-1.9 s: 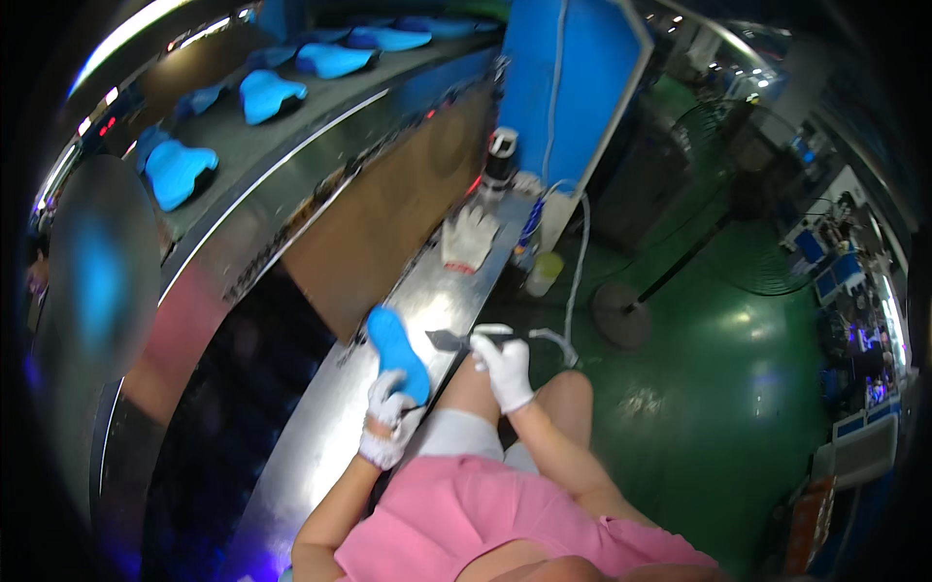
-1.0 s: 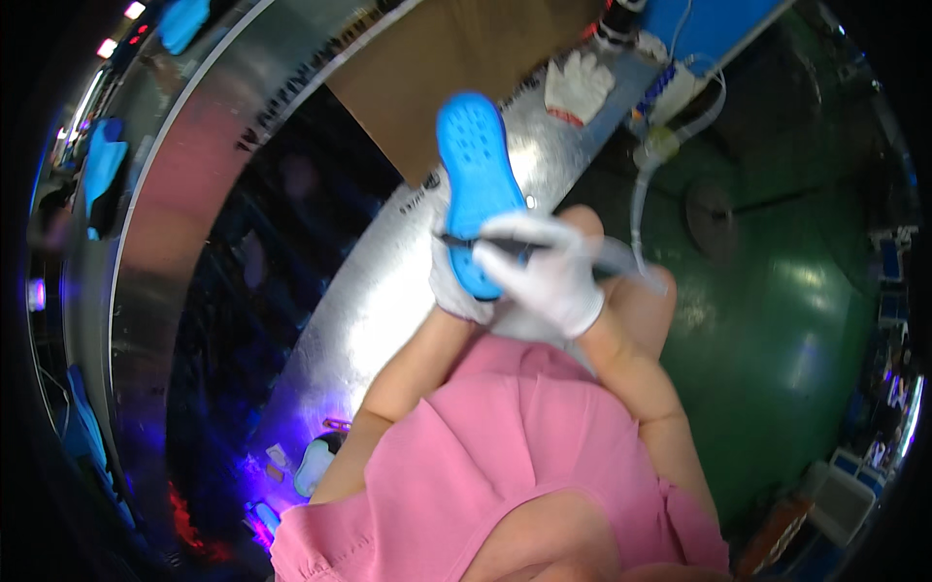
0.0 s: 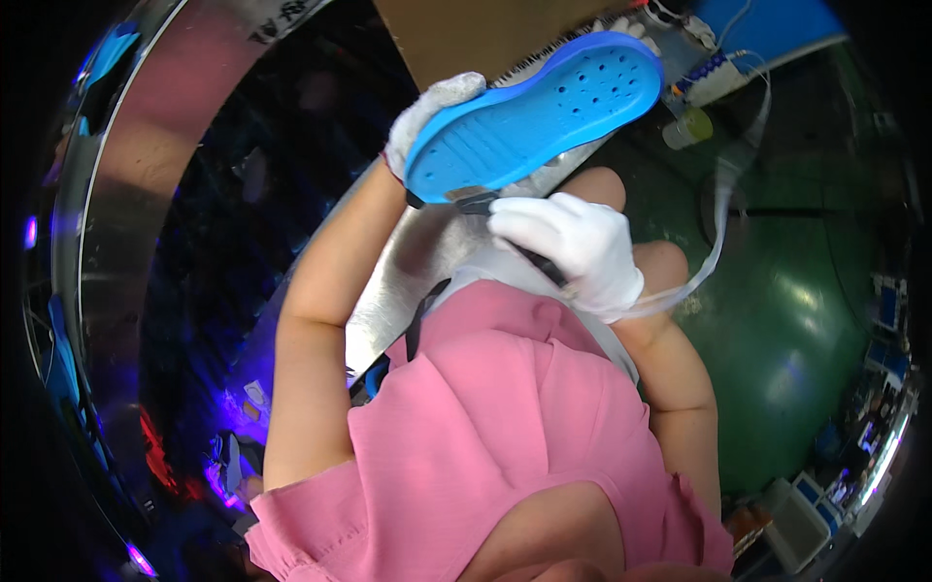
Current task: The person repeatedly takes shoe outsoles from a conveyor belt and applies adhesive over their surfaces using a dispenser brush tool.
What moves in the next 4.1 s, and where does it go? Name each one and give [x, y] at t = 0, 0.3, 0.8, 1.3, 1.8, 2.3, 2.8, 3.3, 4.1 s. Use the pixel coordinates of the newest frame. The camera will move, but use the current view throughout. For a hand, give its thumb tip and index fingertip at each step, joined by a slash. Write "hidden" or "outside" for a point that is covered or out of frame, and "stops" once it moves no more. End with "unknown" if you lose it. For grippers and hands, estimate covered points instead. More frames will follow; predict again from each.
black adhesive brush with feed tube: [513, 237] [524, 246] [560, 249] [561, 252] [577, 232] [623, 245] [590, 221] [602, 188] [540, 140]
blue shoe outsole: [527, 124] [529, 155] [541, 159] [546, 146] [529, 151] [442, 157] hidden hidden hidden
blue shoe outsole: hidden hidden hidden hidden hidden [57, 346] [57, 346] [44, 350] [503, 146]
left hand: [462, 74]/[527, 105] [493, 103]/[506, 121] [516, 125]/[533, 113] [509, 79]/[520, 98] [487, 95]/[494, 115] [319, 178]/[399, 147] [48, 243]/[45, 248] [47, 328]/[45, 322] [443, 150]/[500, 156]
right hand: [516, 242]/[511, 223] [521, 249]/[516, 235] [554, 257]/[549, 235] [545, 259]/[537, 230] [566, 234]/[559, 207] [599, 267]/[618, 230] [575, 242]/[587, 207] [595, 199]/[601, 176] [519, 141]/[528, 144]

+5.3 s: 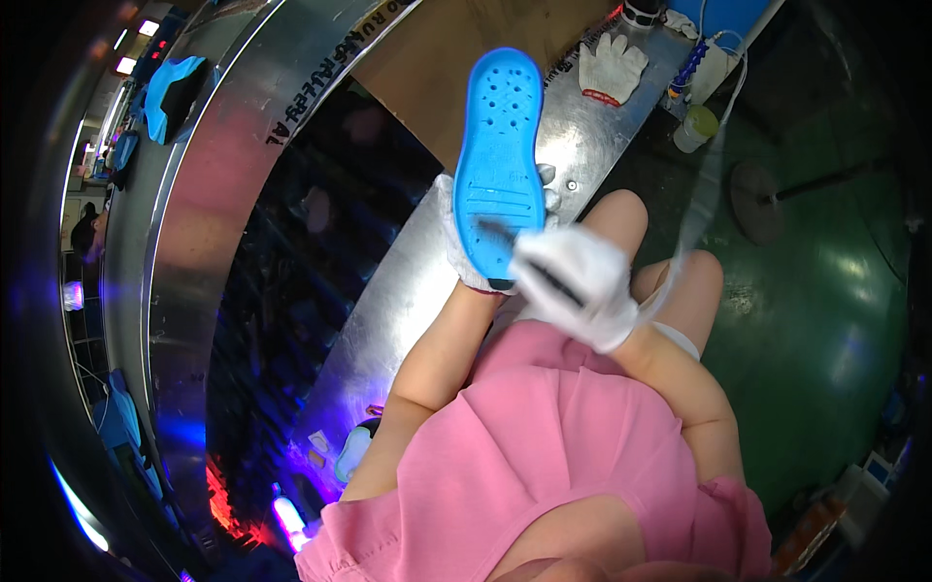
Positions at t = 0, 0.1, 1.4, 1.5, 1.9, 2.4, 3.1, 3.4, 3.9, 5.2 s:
black adhesive brush with feed tube: [536, 266] [529, 286] [565, 271] [576, 257] [580, 221] [571, 244] [576, 218] [561, 175] [559, 152] [595, 196]
blue shoe outsole: [498, 164] [505, 159] [517, 190] [521, 186] [466, 173] [110, 223] [137, 167] stops
left hand: [436, 179]/[518, 155] [435, 173]/[526, 155] [474, 181]/[493, 130] [476, 168]/[496, 133] [387, 133]/[475, 175] [115, 310]/[116, 199] [130, 83]/[129, 70] [149, 61]/[141, 69] [177, 70]/[175, 82] unknown
right hand: [534, 238]/[540, 227] [520, 273]/[522, 261] [550, 283]/[535, 265] [554, 270]/[541, 250] [562, 252]/[553, 233] [560, 272]/[568, 231] [565, 231]/[568, 203] [544, 190]/[545, 170] [539, 160]/[542, 145] [580, 198]/[573, 186]

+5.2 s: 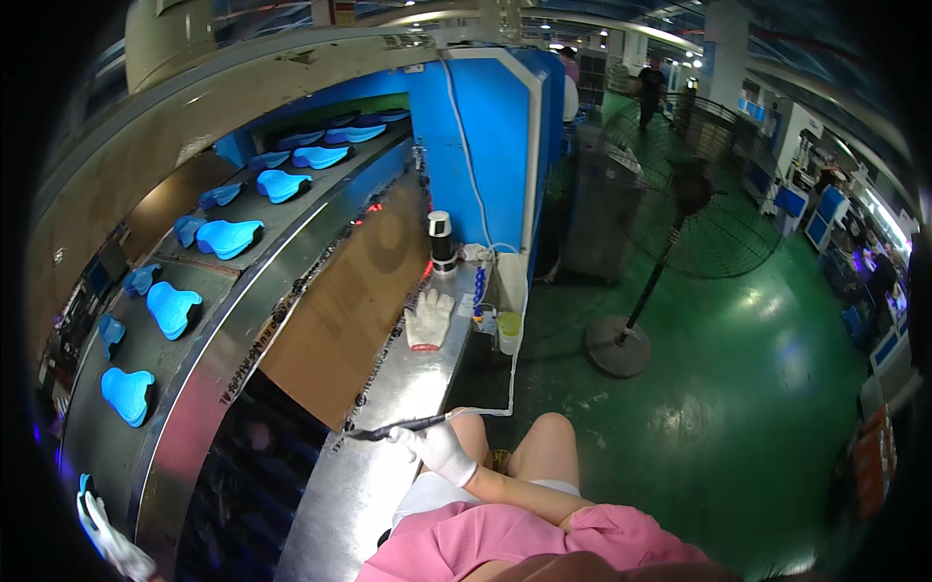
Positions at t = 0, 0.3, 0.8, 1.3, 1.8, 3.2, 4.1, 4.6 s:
black adhesive brush with feed tube: [400, 428] [423, 406] [391, 408] [388, 449] [377, 437] [381, 490] [397, 459] [366, 450]
blue shoe outsole: hidden [243, 445] [368, 440] [357, 428] [354, 429] [368, 445] [333, 433] [320, 419]
right hand: [390, 432]/[386, 427] [420, 414]/[418, 408] [386, 411]/[392, 413] [380, 452]/[382, 443] [374, 447]/[372, 438] [387, 493]/[376, 485] [405, 470]/[377, 459] [363, 456]/[352, 448]

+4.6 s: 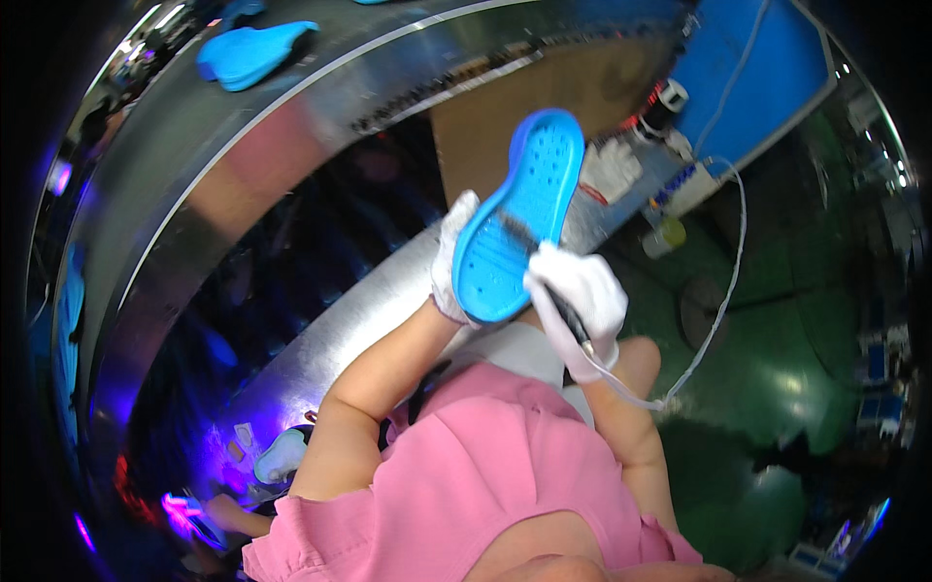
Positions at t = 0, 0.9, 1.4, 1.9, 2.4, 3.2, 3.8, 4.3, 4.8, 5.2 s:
black adhesive brush with feed tube: [550, 284] [565, 289] [572, 289] [529, 285] [534, 276] [634, 279] [517, 283] stops
blue shoe outsole: [520, 215] [159, 49] stops
blue shoe outsole: hidden hidden hidden [73, 271] [146, 78] [500, 238] [502, 261] stops
left hand: [461, 199]/[529, 209] [217, 70]/[214, 38] [234, 62]/[249, 33] [76, 294]/[68, 284] [136, 115]/[134, 113] [492, 327]/[495, 317] [496, 327]/[486, 327] [492, 324]/[488, 317] [495, 326]/[487, 321] [494, 325]/[483, 324]
right hand: [536, 286]/[540, 273] [559, 298]/[564, 278] [558, 296]/[564, 276] [523, 295]/[527, 274] [521, 285]/[526, 266] [638, 277]/[634, 267] [517, 286]/[513, 275] [509, 286]/[508, 276] stops

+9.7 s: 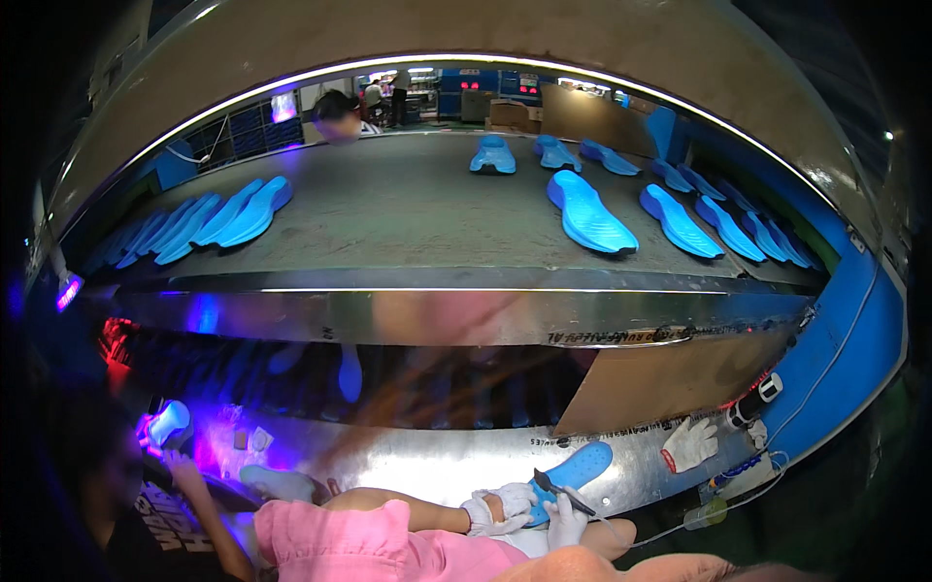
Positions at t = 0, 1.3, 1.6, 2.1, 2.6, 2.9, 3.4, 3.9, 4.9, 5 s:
left hand: [528, 518]/[520, 514] [527, 516]/[535, 504] [527, 513]/[536, 500] [525, 514]/[526, 509] stops

